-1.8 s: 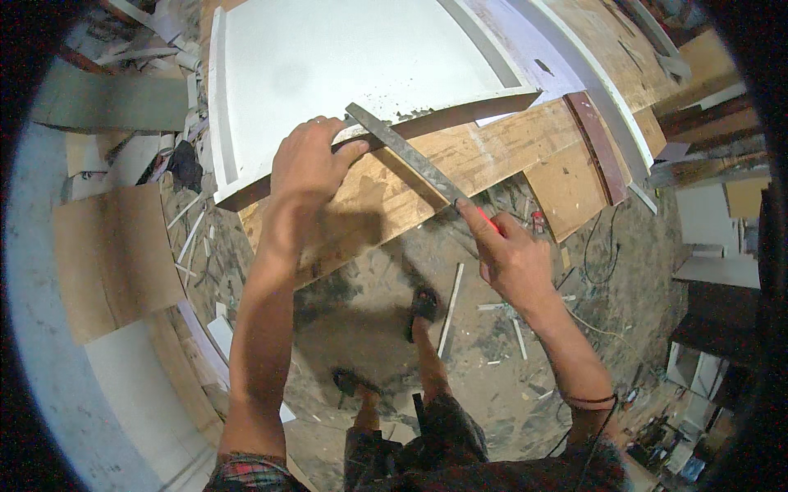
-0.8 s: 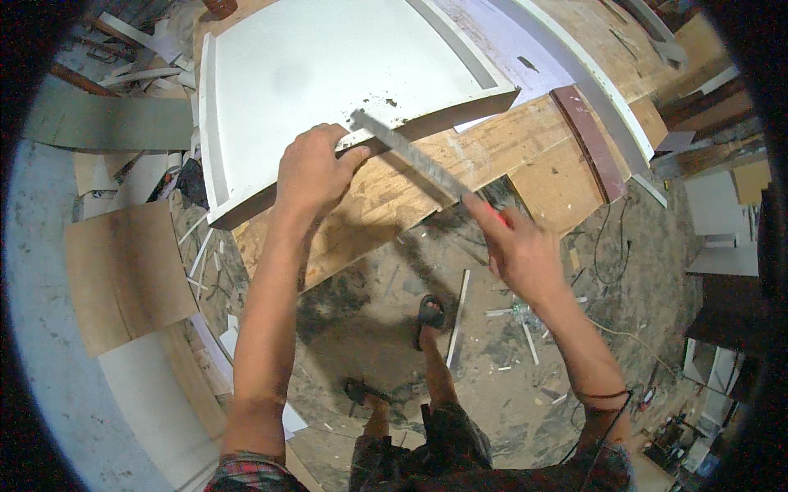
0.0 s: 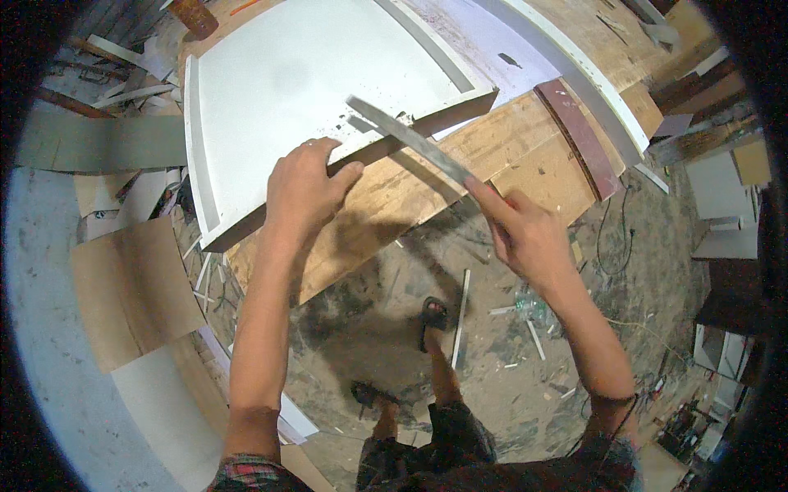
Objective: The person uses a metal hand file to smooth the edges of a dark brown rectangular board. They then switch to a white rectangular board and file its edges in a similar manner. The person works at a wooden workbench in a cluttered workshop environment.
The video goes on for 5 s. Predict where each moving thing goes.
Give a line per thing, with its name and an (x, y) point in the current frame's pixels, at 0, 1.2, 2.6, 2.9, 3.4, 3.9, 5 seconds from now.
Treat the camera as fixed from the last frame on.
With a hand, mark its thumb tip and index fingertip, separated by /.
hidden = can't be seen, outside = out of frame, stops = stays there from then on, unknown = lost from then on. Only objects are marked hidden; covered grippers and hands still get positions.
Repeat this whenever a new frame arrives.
metal hand file with red handle: (433, 155) (473, 157) (485, 127) (483, 108) (553, 114) (563, 124) (349, 217)
small curled edge-trim shaving: hidden hidden (492, 98) (492, 98) (492, 98) (471, 92) (318, 5)
left hand: (359, 164)/(335, 149) (401, 138)/(379, 121) (387, 147)/(370, 132) (391, 147)/(371, 133) (418, 113)/(404, 90) (485, 66)/(468, 56) (366, 141)/(380, 126)
right hand: (496, 225)/(471, 182) (525, 211)/(506, 173) (538, 170)/(518, 144) (539, 156)/(528, 133) (572, 170)/(569, 144) (575, 184)/(576, 159) (341, 291)/(358, 266)

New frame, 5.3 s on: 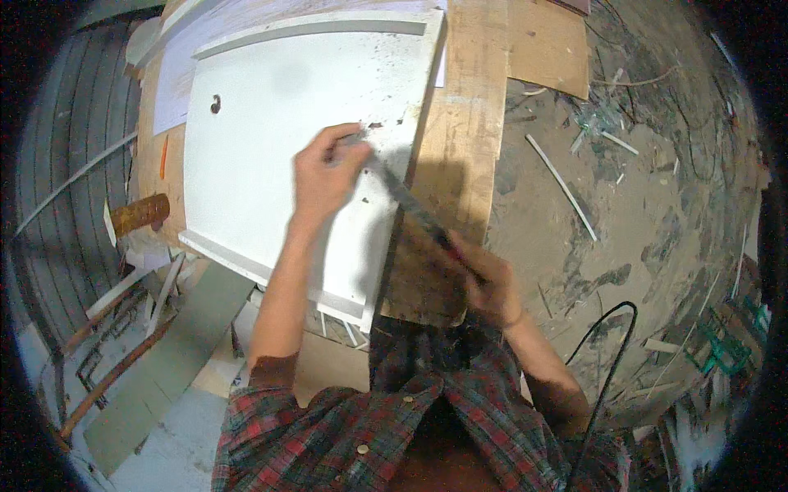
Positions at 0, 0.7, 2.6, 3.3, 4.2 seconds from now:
metal hand file with red handle: (416, 212) (446, 227) (360, 251) (361, 276) (388, 306)
left hand: (370, 147)/(360, 129) (396, 156)/(395, 142) (309, 187)/(313, 178) (319, 209)/(324, 200) (330, 236)/(334, 227)
right hand: (466, 263)/(453, 236) (481, 280)/(481, 258) (398, 301)/(396, 280) (394, 322)/(392, 305) (408, 347)/(405, 327)

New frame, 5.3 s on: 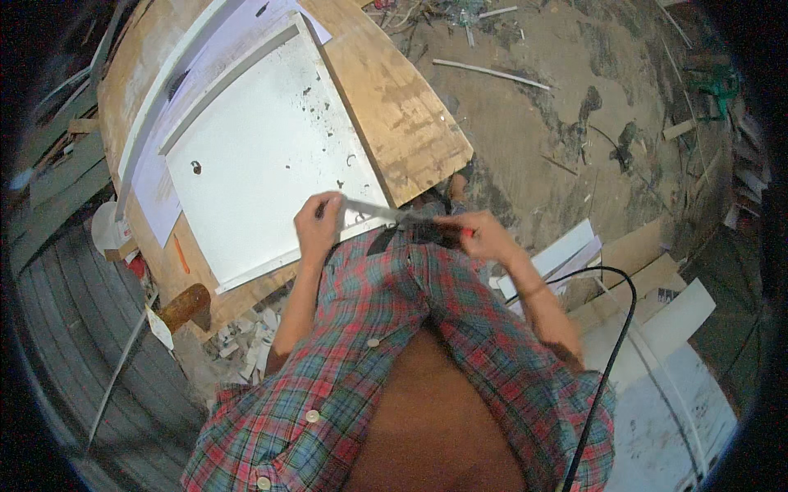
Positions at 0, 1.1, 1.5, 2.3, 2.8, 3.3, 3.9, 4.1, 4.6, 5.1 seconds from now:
metal hand file with red handle: (404, 216) (390, 116) (348, 27) (543, 113) outside outside stops
dark brown board with white rimmed underside: (268, 150) (268, 150) (268, 150) (270, 153) (269, 168) (270, 163) (166, 172) (134, 222) (111, 258) (151, 232)
left hand: (331, 199)/(331, 195) (320, 118)/(319, 120) (289, 35)/(285, 38) (328, 59)/(309, 42) (373, 166)/(339, 152) (380, 167)/(360, 175) (157, 249)/(176, 256) (98, 317)/(115, 321) (73, 350)/(79, 333) (132, 412)/(131, 407)
right hand: (450, 234)/(434, 219) (440, 116)/(424, 104) (387, 19)/(377, 15) (537, 125)/(539, 118) outside (424, 96)/(416, 84) (291, 160)/(274, 145) (184, 132)/(171, 116) (99, 116)/(106, 109) (92, 136)/(98, 131)

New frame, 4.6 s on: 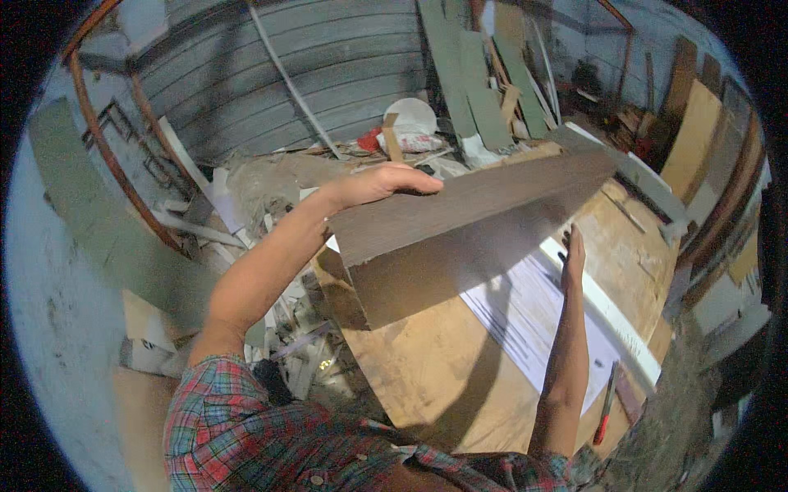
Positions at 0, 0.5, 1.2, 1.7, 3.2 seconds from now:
dark brown board with white rimmed underside: (462, 228) (436, 228) (508, 288) (475, 418) (482, 428)
left hand: (438, 184)/(443, 198) (298, 186)/(299, 177) (389, 261)/(402, 266) (389, 416)/(390, 415) (456, 329)/(455, 321)
right hand: (577, 230)/(574, 224) (559, 205)/(554, 203) (643, 205)/(655, 215) (562, 347)/(577, 355) outside

